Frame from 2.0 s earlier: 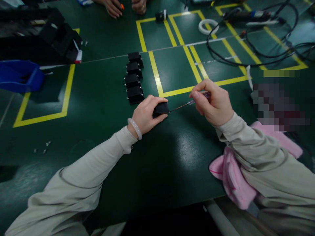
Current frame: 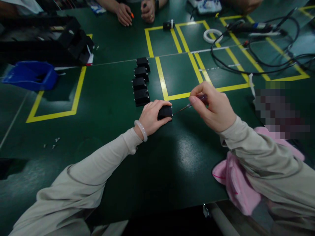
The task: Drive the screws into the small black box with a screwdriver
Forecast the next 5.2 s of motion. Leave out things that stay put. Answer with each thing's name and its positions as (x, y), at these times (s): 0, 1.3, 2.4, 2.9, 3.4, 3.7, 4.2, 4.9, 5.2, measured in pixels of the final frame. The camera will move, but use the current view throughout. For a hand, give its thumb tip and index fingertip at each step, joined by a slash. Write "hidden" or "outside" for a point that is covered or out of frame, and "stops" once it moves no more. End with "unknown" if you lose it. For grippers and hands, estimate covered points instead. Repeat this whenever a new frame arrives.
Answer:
purple-handled screwdriver: (191, 105) (179, 101) (180, 103) (179, 102) (179, 104) (181, 102) (183, 96) (182, 94) (180, 94)
left hand: (170, 118)/(171, 106) (169, 117)/(168, 109) (169, 116)/(169, 111) (170, 111)/(169, 112) (171, 108)/(170, 112) (171, 109)/(170, 112) (169, 114)/(168, 114) (87, 124)/(84, 121) unknown
right hand: (188, 99)/(190, 101) (174, 100)/(170, 96) (177, 105)/(174, 103) (175, 103)/(173, 101) (175, 103)/(173, 100) (177, 101)/(175, 99) (181, 92)/(178, 90) (179, 90)/(179, 89) (178, 91)/(179, 89)

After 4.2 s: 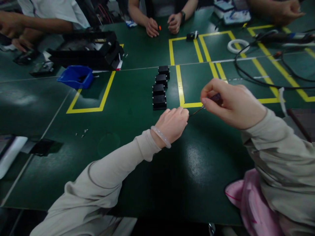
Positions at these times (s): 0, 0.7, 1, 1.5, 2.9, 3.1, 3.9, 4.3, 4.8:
purple-handled screwdriver: (204, 106) (203, 104) (201, 104) (201, 105) (201, 105) (202, 102) (201, 105) (202, 105) (194, 100)
left hand: (185, 121)/(184, 121) (113, 121)/(110, 118) unknown
right hand: (203, 102)/(200, 100) (201, 99)/(200, 99) (200, 100)/(201, 99) (199, 102)/(201, 99) (199, 102)/(201, 99) (200, 100)/(201, 97) (199, 100)/(200, 98) (200, 100)/(199, 98) (191, 96)/(188, 91)

